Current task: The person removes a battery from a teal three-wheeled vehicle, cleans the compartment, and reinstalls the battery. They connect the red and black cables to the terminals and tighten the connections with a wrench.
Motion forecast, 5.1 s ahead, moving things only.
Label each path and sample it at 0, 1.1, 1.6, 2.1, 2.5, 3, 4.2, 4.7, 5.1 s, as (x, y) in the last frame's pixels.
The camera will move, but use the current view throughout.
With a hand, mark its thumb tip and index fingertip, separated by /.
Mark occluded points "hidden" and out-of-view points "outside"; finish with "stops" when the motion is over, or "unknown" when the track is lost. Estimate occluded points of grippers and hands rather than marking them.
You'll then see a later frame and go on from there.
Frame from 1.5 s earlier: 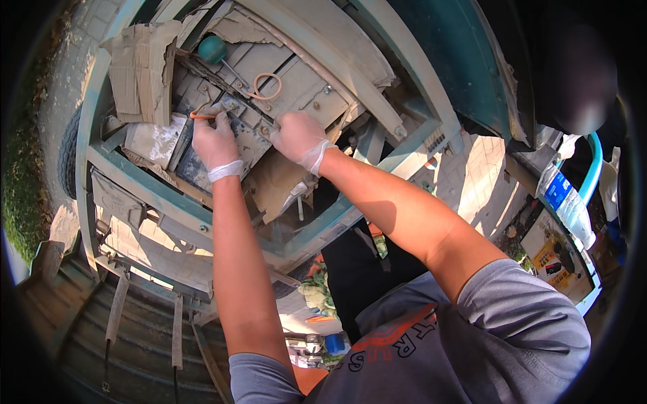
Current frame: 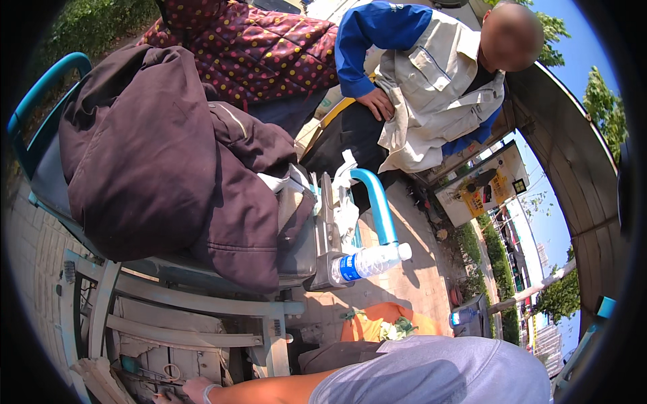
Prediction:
red battery cable: hidden hidden hidden hidden hidden (217, 386) (229, 392) (231, 388) (206, 389)
left hand: (168, 390)/(162, 391) (167, 391)/(160, 390) (165, 390)/(157, 394) (165, 391)/(163, 392) (166, 388)/(162, 387) (198, 393)/(204, 389) (210, 396)/(212, 394) (211, 395)/(215, 391) (207, 392)/(213, 388)
right hand: (187, 401)/(191, 399) (183, 399)/(187, 397) (182, 394)/(184, 393) (194, 394)/(195, 393) (198, 388)/(201, 388) (218, 378)/(211, 369) (202, 382)/(198, 378) stops

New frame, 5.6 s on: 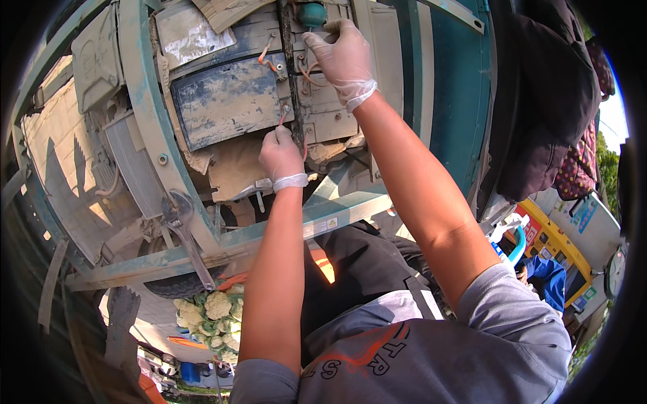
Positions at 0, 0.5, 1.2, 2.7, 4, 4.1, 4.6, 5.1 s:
green ball-handled screwdriver: (312, 16) (325, 102) (305, 140) (313, 109) (309, 113) (322, 107) (310, 111) (312, 114)
red battery cable: (303, 151) (304, 150) (284, 118) (308, 146) hidden hidden hidden hidden
left hand: (280, 127)/(285, 134) (280, 126)/(286, 135) (280, 125)/(287, 132) (290, 130)/(297, 141) (300, 110)/(293, 100) (301, 107)/(314, 100) stops
right hand: (305, 38)/(327, 30) (319, 114)/(328, 80) (309, 153)/(294, 127) (298, 132)/(308, 98) (297, 136)/(296, 105) (306, 130)/(319, 106) (297, 134)/(318, 112) (300, 135)/(315, 115)

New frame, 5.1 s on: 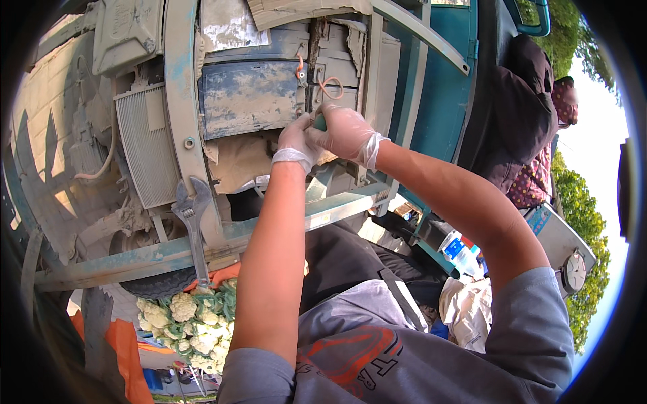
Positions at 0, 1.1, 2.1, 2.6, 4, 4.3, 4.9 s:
green ball-handled screwdriver: (320, 121) hidden (351, 63) (350, 91) (366, 126) (366, 133) (362, 132)
orange battery cable: (299, 70) (298, 60) (295, 61) (296, 62) (324, 75) (318, 78) (305, 84)
left hand: (304, 113)/(313, 112) (283, 71)/(274, 66) (280, 73)/(270, 70) (281, 74)/(271, 71) (292, 75)/(282, 66) (268, 69)/(256, 67) (277, 78)/(274, 80)
right hand: (312, 138)/(324, 122) (306, 135)/(302, 125) (299, 76)/(293, 69) (348, 104)/(361, 81) (379, 132)/(361, 116) (377, 138)/(358, 123) (372, 136)/(356, 122)

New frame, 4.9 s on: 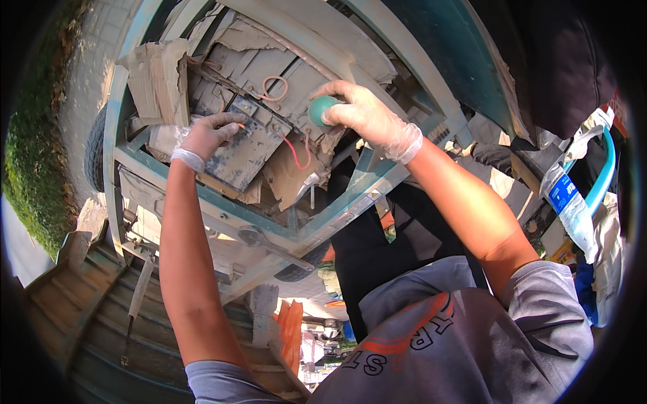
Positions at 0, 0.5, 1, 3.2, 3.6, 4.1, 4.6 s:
green ball-handled screwdriver: (323, 111) (309, 111) (287, 113) (257, 101) (251, 98) (249, 103) (246, 107)
left hand: (236, 125)/(240, 122) (236, 103)/(234, 102) (237, 104)/(233, 103) (241, 100)/(237, 97) (242, 98)/(238, 94) stops
right hand: (325, 116)/(316, 101) (310, 118)/(303, 102) (283, 124)/(272, 103) (240, 108)/(253, 94) (240, 111)/(238, 88) (242, 114)/(242, 99) (245, 114)/(236, 93)

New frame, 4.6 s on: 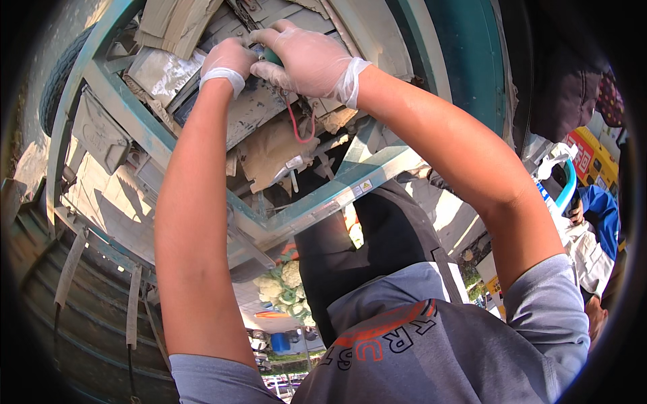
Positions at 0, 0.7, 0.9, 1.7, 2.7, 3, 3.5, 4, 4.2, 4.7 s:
green ball-handled screwdriver: (271, 56) (280, 52) (298, 45) (326, 62) (326, 62) (326, 62) (326, 62) (326, 62) (326, 62) (319, 64)
right hand: (269, 61)/(264, 38) (272, 61)/(272, 34) (292, 54)/(288, 31) (267, 55)/(266, 53) (359, 78)/(353, 68) (351, 77)/(351, 69) (265, 60)/(260, 53) (268, 57)/(265, 59) (267, 58)/(265, 59) (310, 78)/(326, 50)

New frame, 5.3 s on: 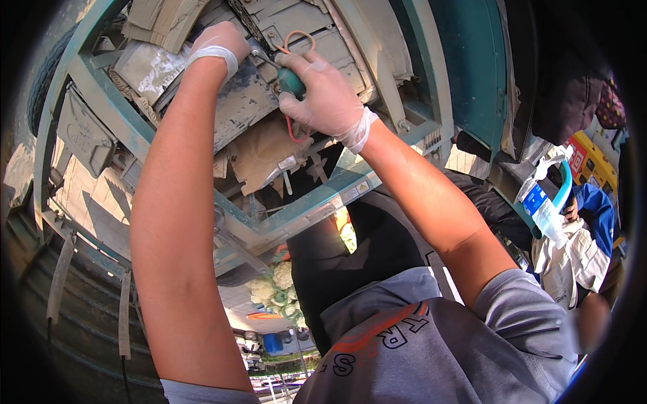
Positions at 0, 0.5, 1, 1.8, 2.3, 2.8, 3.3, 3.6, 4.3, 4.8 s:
green ball-handled screwdriver: (289, 81) (256, 52) (262, 62) (256, 44) (257, 48) (262, 56) (261, 54) (259, 56) (255, 55) (264, 47)
orange battery cable: hidden hidden hidden (229, 62) (229, 62) (229, 62) (224, 54) (232, 43) (241, 46) (240, 48)
left hand: (244, 47)/(230, 44) (240, 45)/(233, 41) (234, 49)/(240, 42) (281, 70)/(294, 64) (273, 47)/(280, 37) (282, 86)/(296, 74) (224, 60)/(234, 53) (231, 46)/(239, 39) (247, 49)/(250, 63) (247, 56)/(246, 68)
right hand: (286, 97)/(283, 60) (260, 67)/(252, 34) (257, 74)/(260, 35) (252, 64)/(260, 33) (258, 65)/(264, 40) (262, 63)/(269, 28) (264, 68)/(269, 36) (260, 64)/(263, 33) (275, 70)/(268, 43) (269, 66)/(277, 44)

